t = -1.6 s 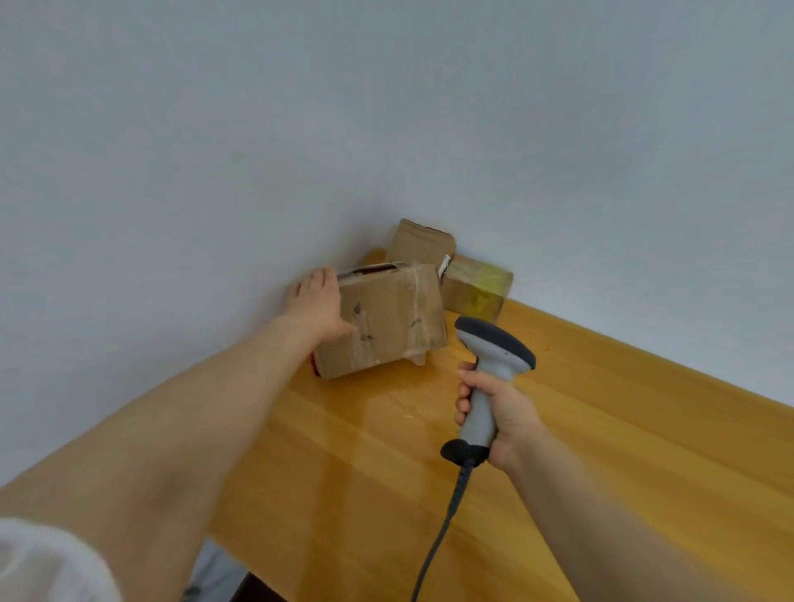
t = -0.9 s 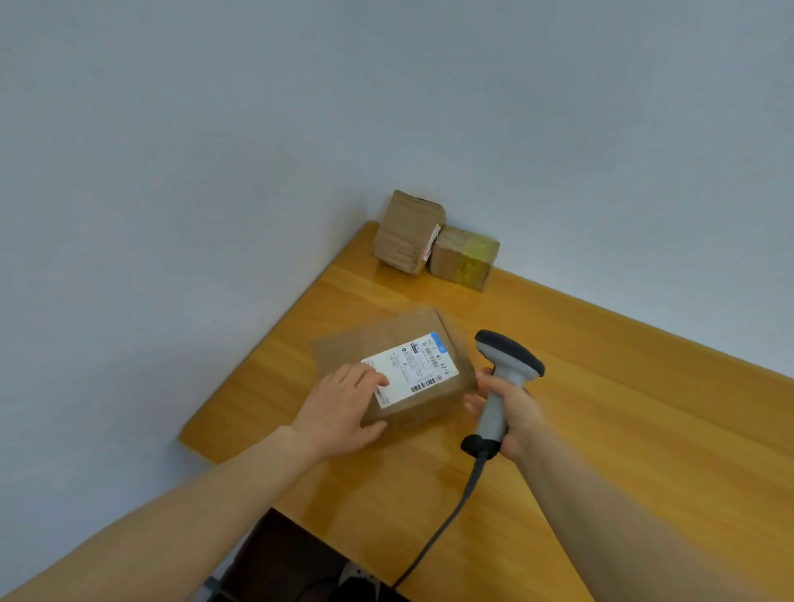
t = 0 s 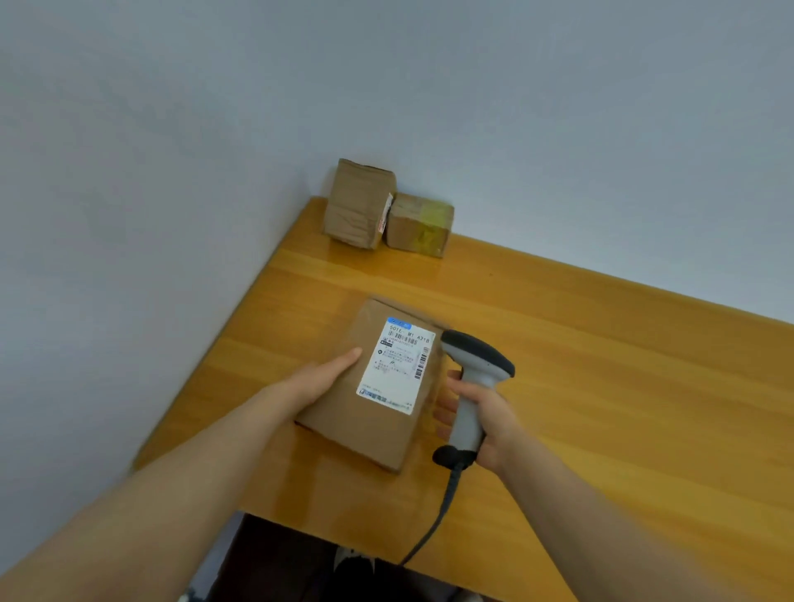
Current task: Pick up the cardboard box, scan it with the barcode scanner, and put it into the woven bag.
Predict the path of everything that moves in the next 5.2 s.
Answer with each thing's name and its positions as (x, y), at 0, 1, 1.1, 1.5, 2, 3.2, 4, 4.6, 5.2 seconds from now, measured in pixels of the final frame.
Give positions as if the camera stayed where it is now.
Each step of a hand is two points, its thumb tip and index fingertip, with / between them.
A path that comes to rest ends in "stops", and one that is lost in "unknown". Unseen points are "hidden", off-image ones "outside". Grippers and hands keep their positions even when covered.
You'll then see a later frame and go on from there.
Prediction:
gray barcode scanner: (474, 390) outside outside outside outside outside outside outside outside
large cardboard box with red tape: (373, 382) (504, 403) (516, 405) (530, 396) (564, 386) outside outside outside outside
left hand: (362, 347)/(349, 372) (538, 469)/(426, 387) (546, 470)/(439, 386) (556, 455)/(443, 370) (586, 435)/(499, 368) outside outside outside outside
right hand: (439, 383)/(443, 380) (746, 587)/(776, 598) (771, 595)/outside outside outside outside outside outside outside

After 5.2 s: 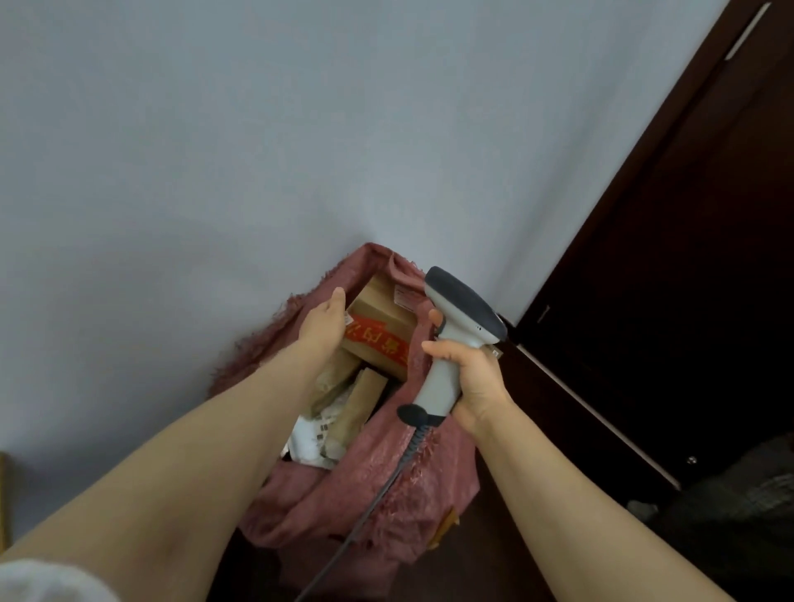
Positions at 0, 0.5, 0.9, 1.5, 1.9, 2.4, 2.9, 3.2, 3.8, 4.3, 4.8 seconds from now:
gray barcode scanner: (453, 348) outside hidden hidden hidden hidden hidden hidden hidden hidden hidden
pink woven bag: (366, 434) (349, 387) stops
left hand: (335, 288)/(338, 306) (252, 532)/(246, 508) unknown
right hand: (420, 350)/(431, 328) outside unknown

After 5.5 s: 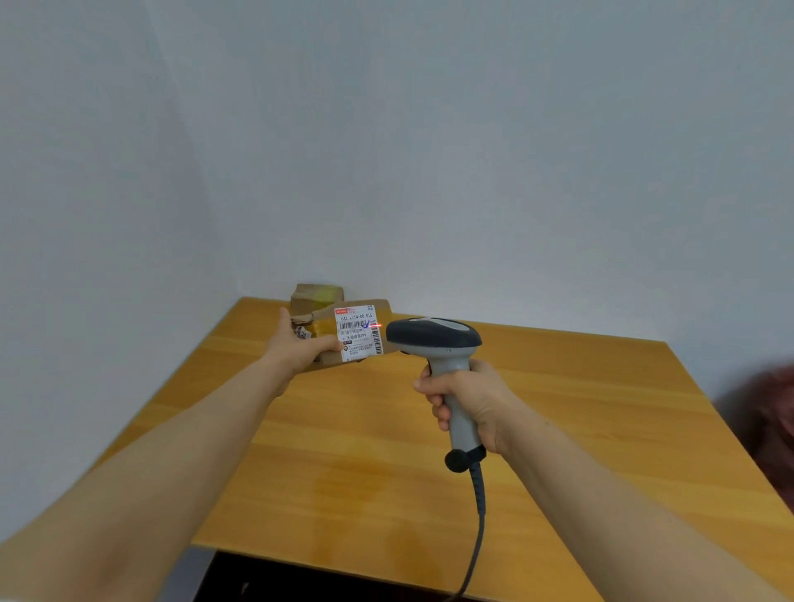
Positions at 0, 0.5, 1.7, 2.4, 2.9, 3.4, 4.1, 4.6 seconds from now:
gray barcode scanner: (450, 377) (453, 381) outside outside outside outside outside outside
medium cardboard box with orange-yellow tape: (347, 333) (355, 339) outside outside outside outside stops
pink woven bag: (775, 428) (775, 428) (775, 428) outside outside outside outside outside
left hand: (342, 345)/(283, 312) (350, 350)/(298, 315) outside outside outside outside outside outside
right hand: (411, 389)/(423, 384) (416, 390)/(428, 386) outside outside outside outside outside outside

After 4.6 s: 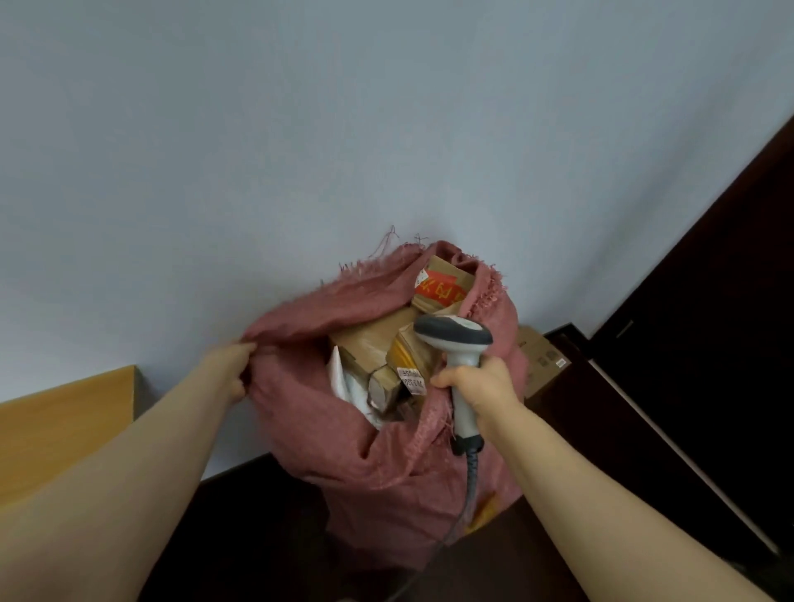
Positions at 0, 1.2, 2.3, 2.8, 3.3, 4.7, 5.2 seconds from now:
gray barcode scanner: (463, 371) outside hidden outside outside hidden hidden
left hand: (260, 347)/(271, 344) (251, 558)/(193, 498) unknown
right hand: (432, 381)/(445, 373) outside/(429, 584) unknown

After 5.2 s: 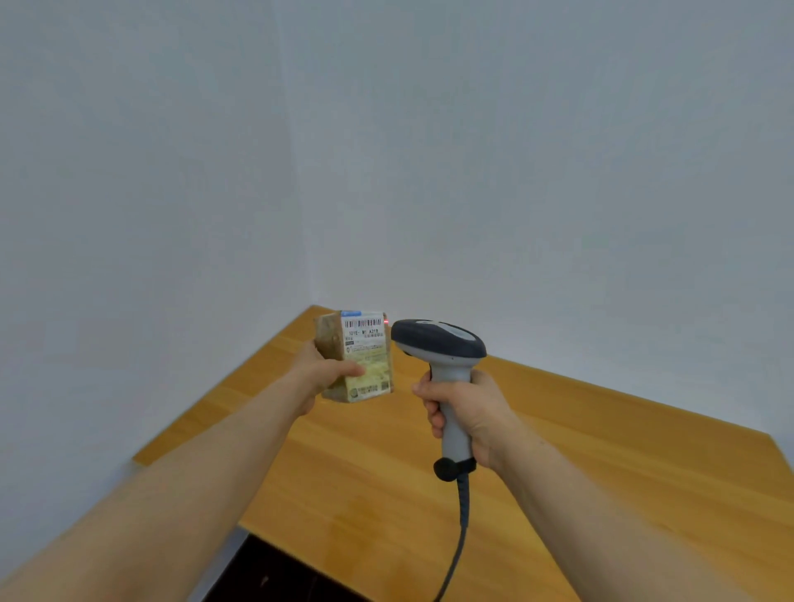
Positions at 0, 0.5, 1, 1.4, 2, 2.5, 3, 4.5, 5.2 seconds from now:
gray barcode scanner: (450, 384) (456, 393) (640, 484) outside outside outside outside outside outside
small cardboard box with yellow-green tape: (354, 355) (365, 358) (525, 430) outside outside outside outside outside outside
left hand: (364, 374)/(347, 347) (374, 375)/(357, 350) (523, 427)/(518, 426) outside outside outside outside outside outside
right hand: (407, 389)/(423, 391) (413, 396)/(428, 399) (599, 451)/(609, 452) outside outside outside outside outside outside

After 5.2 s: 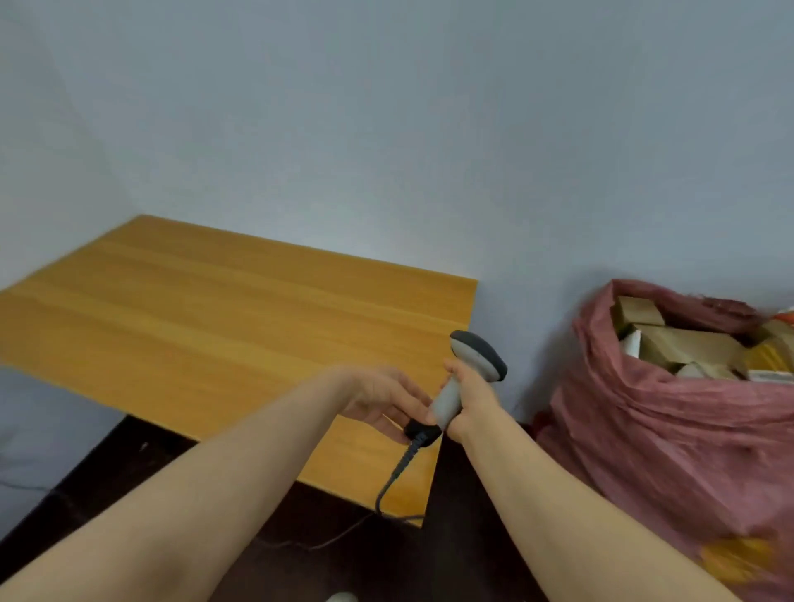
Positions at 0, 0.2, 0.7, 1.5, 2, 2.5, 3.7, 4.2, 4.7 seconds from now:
gray barcode scanner: (459, 385) (412, 361) (685, 325) outside outside outside outside (537, 499) (327, 399)
pink woven bag: (682, 434) (682, 434) (682, 434) (692, 422) (691, 408) (694, 408) (655, 431) stops
left hand: (432, 424)/(439, 423) (388, 395)/(389, 397) (548, 312)/(537, 325) (617, 267)/(602, 288) (713, 273)/(700, 276) (698, 232)/(705, 233) (647, 329)/(634, 324) (461, 395)/(461, 400) (247, 394)/(256, 393)
right hand: (435, 362)/(442, 377) (388, 341)/(387, 355) (640, 327)/(659, 323) outside outside outside outside (512, 485)/(516, 486) (313, 395)/(319, 405)

